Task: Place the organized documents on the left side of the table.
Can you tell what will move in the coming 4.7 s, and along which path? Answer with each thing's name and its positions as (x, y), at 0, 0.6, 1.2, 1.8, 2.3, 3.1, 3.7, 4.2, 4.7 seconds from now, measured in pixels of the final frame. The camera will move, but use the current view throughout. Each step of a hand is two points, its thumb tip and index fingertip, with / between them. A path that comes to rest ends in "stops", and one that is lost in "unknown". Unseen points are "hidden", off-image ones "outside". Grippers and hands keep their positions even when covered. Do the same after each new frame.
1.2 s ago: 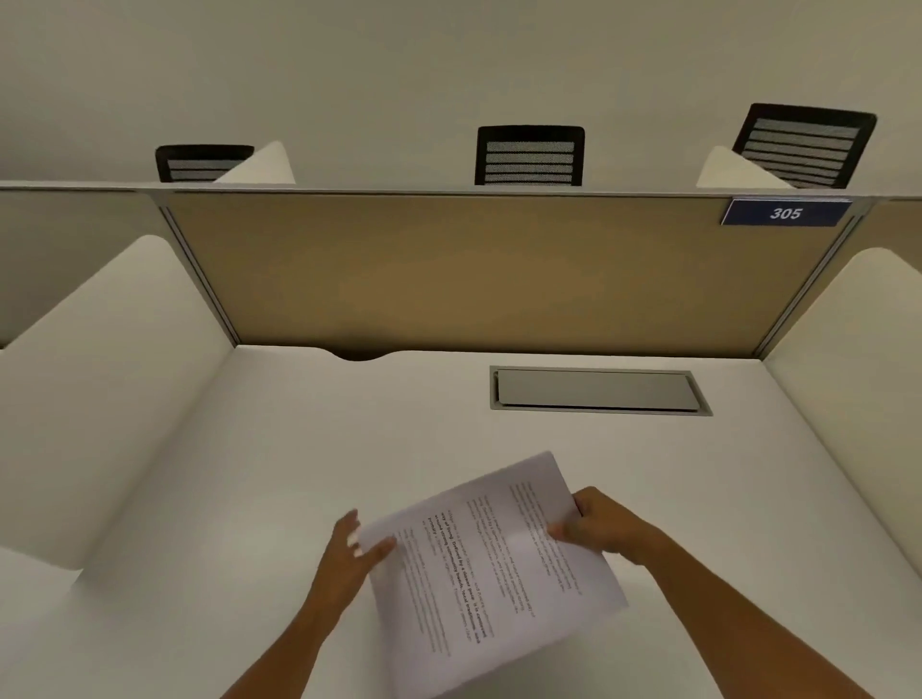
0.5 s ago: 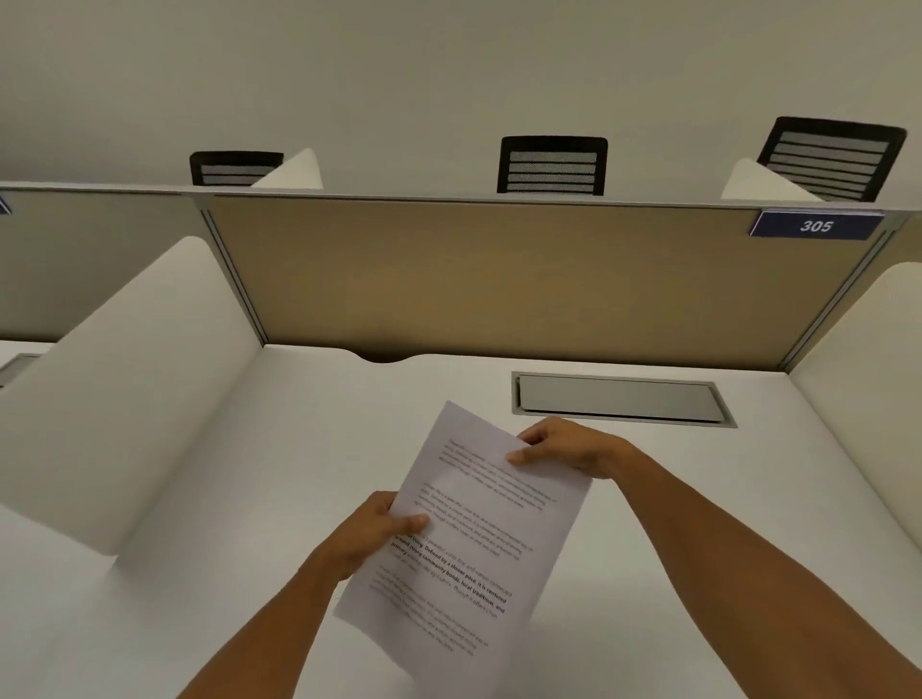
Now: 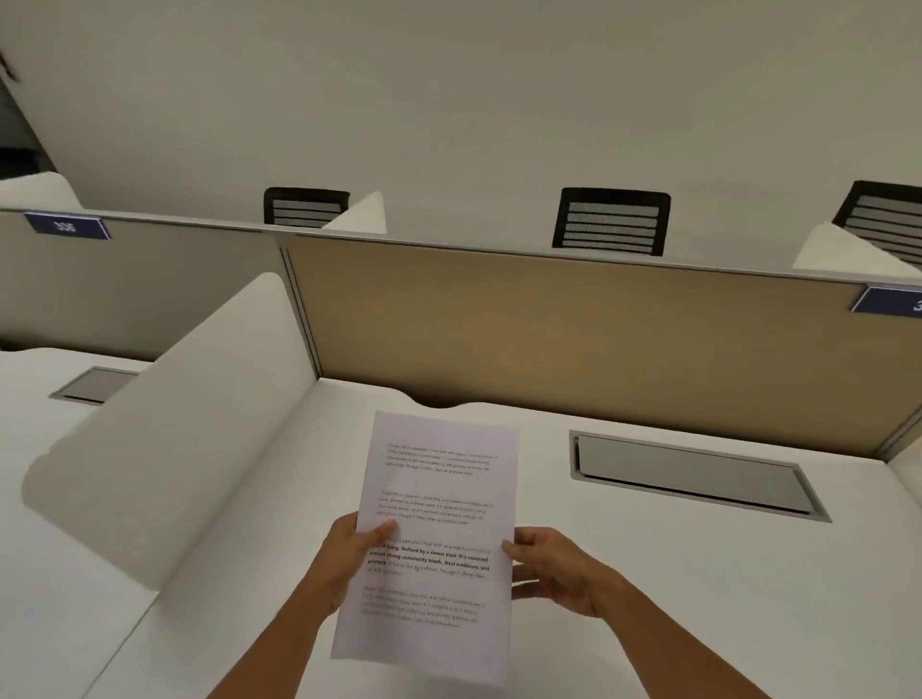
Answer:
stack of printed white documents: (432, 539) (366, 501) (349, 469) (342, 470) (337, 460) stops
left hand: (399, 527)/(401, 522) (325, 491)/(327, 486) (306, 450)/(299, 446) (305, 452)/(295, 450) (304, 434)/(294, 436) (343, 445)/(318, 450) (339, 531)/(317, 505) (343, 522)/(328, 492) (349, 516)/(334, 490)
right hand: (497, 545)/(483, 544) (409, 508)/(404, 507) (376, 465)/(380, 465) (368, 461)/(384, 459) (390, 456)/(406, 451) (447, 465)/(458, 451) (375, 519)/(391, 494) (376, 510)/(392, 487) (380, 508)/(396, 486)

